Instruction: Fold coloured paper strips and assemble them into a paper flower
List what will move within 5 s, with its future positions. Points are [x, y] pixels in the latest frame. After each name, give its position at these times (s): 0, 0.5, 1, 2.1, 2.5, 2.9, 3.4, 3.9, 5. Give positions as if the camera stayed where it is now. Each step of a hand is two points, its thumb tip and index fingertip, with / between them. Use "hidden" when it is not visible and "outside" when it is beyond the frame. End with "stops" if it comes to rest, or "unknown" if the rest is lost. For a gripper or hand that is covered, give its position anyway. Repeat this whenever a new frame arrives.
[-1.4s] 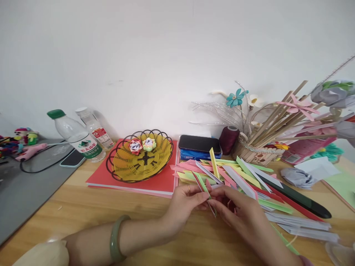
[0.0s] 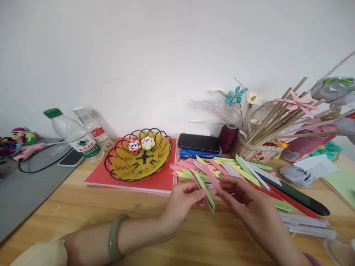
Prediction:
stack of folded paper strips: [204, 191] [203, 190] [205, 192] [202, 188] [202, 189] [209, 188] [203, 192] [201, 202] [210, 200]
left hand: [209, 190]/[211, 188] [209, 191]/[211, 192] [210, 192]/[213, 192] [203, 188]/[201, 183] [204, 188]/[203, 188] [200, 183]/[197, 183] [206, 189]/[206, 192] [207, 186]/[205, 199] [218, 209]/[209, 218]
right hand: [218, 189]/[215, 184] [210, 197]/[206, 197] [211, 195]/[209, 205] [217, 200]/[203, 186] [221, 198]/[207, 190] [219, 194]/[216, 187] [210, 198]/[212, 205] [207, 229]/[205, 180] [212, 195]/[204, 191]

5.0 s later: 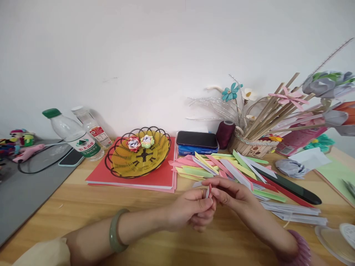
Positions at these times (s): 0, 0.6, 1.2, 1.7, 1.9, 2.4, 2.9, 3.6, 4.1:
stack of folded paper strips: [209, 193] [211, 202] [223, 218] [214, 228] [207, 227] [211, 227] stops
stack of folded paper strips: hidden hidden hidden hidden hidden hidden [224, 167] [218, 174] [212, 173]
left hand: [215, 200]/[208, 209] [218, 211]/[210, 218] [231, 231]/[229, 240] [211, 239]/[211, 238] [197, 228]/[203, 223] [205, 193]/[205, 192] [225, 177]/[224, 173] [227, 182]/[222, 179] [222, 178]/[220, 178]
right hand: [210, 188]/[202, 185] [210, 199]/[214, 207] [234, 210]/[232, 215] [229, 229]/[225, 233] [222, 228]/[221, 232] [241, 179]/[241, 183] [231, 171]/[234, 177] [227, 183]/[228, 188] [226, 187]/[225, 190]

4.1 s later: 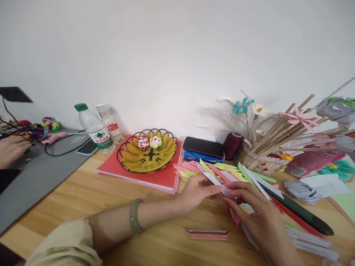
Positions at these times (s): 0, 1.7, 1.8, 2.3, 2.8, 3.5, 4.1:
folded red paper strip: hidden hidden [249, 181] [220, 183] [218, 182] [213, 180] [213, 180]
left hand: [224, 187]/[222, 187] [221, 189]/[221, 182] [221, 189]/[222, 182] [222, 188]/[222, 182] [217, 182]/[220, 182] [221, 186]/[222, 184] [214, 178]/[218, 175]

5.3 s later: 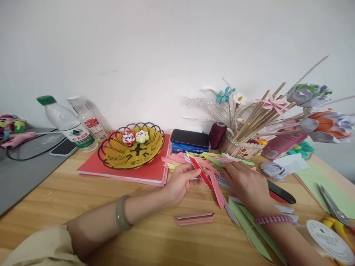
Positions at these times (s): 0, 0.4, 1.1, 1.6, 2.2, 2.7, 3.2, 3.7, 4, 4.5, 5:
stack of folded paper strips: [200, 171] [201, 171] [198, 167] [200, 168] [199, 168] [199, 167] [199, 168] [199, 174] [204, 179] [207, 180] [212, 186]
folded green paper strip: hidden [220, 162] [199, 165] [200, 168] [199, 167] [199, 167] hidden hidden hidden hidden hidden
folded pink paper strip: [217, 191] [217, 191] [217, 191] [217, 191] [217, 191] [217, 175] [204, 169] [200, 175] hidden hidden hidden
left hand: [203, 171]/[205, 170] [205, 171]/[206, 169] [205, 171]/[204, 169] [199, 165]/[201, 167] [199, 165]/[201, 164] [199, 165]/[201, 165] [209, 176]/[209, 177] [207, 173]/[205, 180] [210, 185]/[214, 189] [210, 186]/[213, 190] [219, 195]/[215, 206]
right hand: [227, 168]/[226, 172] [223, 170]/[223, 169] [210, 183]/[201, 176] [211, 182]/[207, 177] [221, 175]/[218, 175] [226, 181]/[229, 190] [213, 184]/[206, 177] [211, 182]/[207, 179] [220, 186]/[211, 170] [218, 192]/[208, 172] [213, 183]/[206, 185]

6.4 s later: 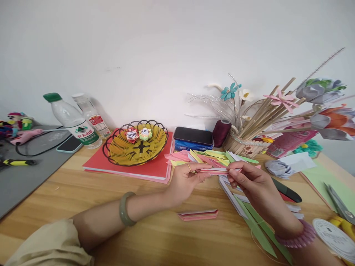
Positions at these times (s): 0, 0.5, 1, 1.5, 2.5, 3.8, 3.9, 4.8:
stack of folded paper strips: [214, 171] [212, 174] [218, 174] [213, 176] [206, 199] [195, 204] stops
folded white paper strip: hidden hidden hidden hidden hidden [230, 185] [219, 179] [211, 177]
left hand: [210, 173]/[211, 166] [214, 180]/[217, 168] [214, 180]/[218, 174] [211, 179]/[213, 175] [204, 196]/[204, 193] [212, 184]/[209, 186] [219, 193]/[216, 188] [219, 182]/[212, 179]
right hand: [228, 170]/[227, 173] [225, 175]/[227, 177] [223, 175]/[225, 179] [220, 178]/[220, 178] [224, 177]/[227, 188] [228, 175]/[226, 183] [220, 179]/[219, 184] [221, 173]/[218, 168]

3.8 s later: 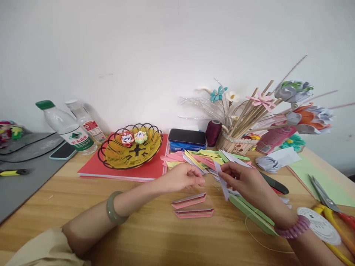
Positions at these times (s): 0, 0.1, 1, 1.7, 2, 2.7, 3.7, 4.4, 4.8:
folded white paper strip: [222, 181] [211, 176] [203, 174] [199, 168] [198, 168] [196, 165] [188, 155] [194, 163] [200, 173]
folded pink paper strip: hidden hidden hidden [212, 157] [209, 156] [205, 155] hidden hidden hidden
folded red paper strip: hidden hidden hidden hidden hidden hidden hidden [227, 169] [205, 172]
left hand: [205, 182]/[203, 184] [211, 190]/[209, 186] [211, 179]/[205, 177] [208, 171]/[202, 172] [206, 171]/[201, 171] [204, 168]/[198, 168] [193, 154]/[189, 156] [201, 163]/[197, 165] [208, 172]/[201, 172]
right hand: [219, 172]/[219, 179] [212, 176]/[212, 181] [214, 171]/[211, 166] [221, 164]/[220, 165] [220, 161]/[219, 164] [219, 162]/[218, 162] unknown

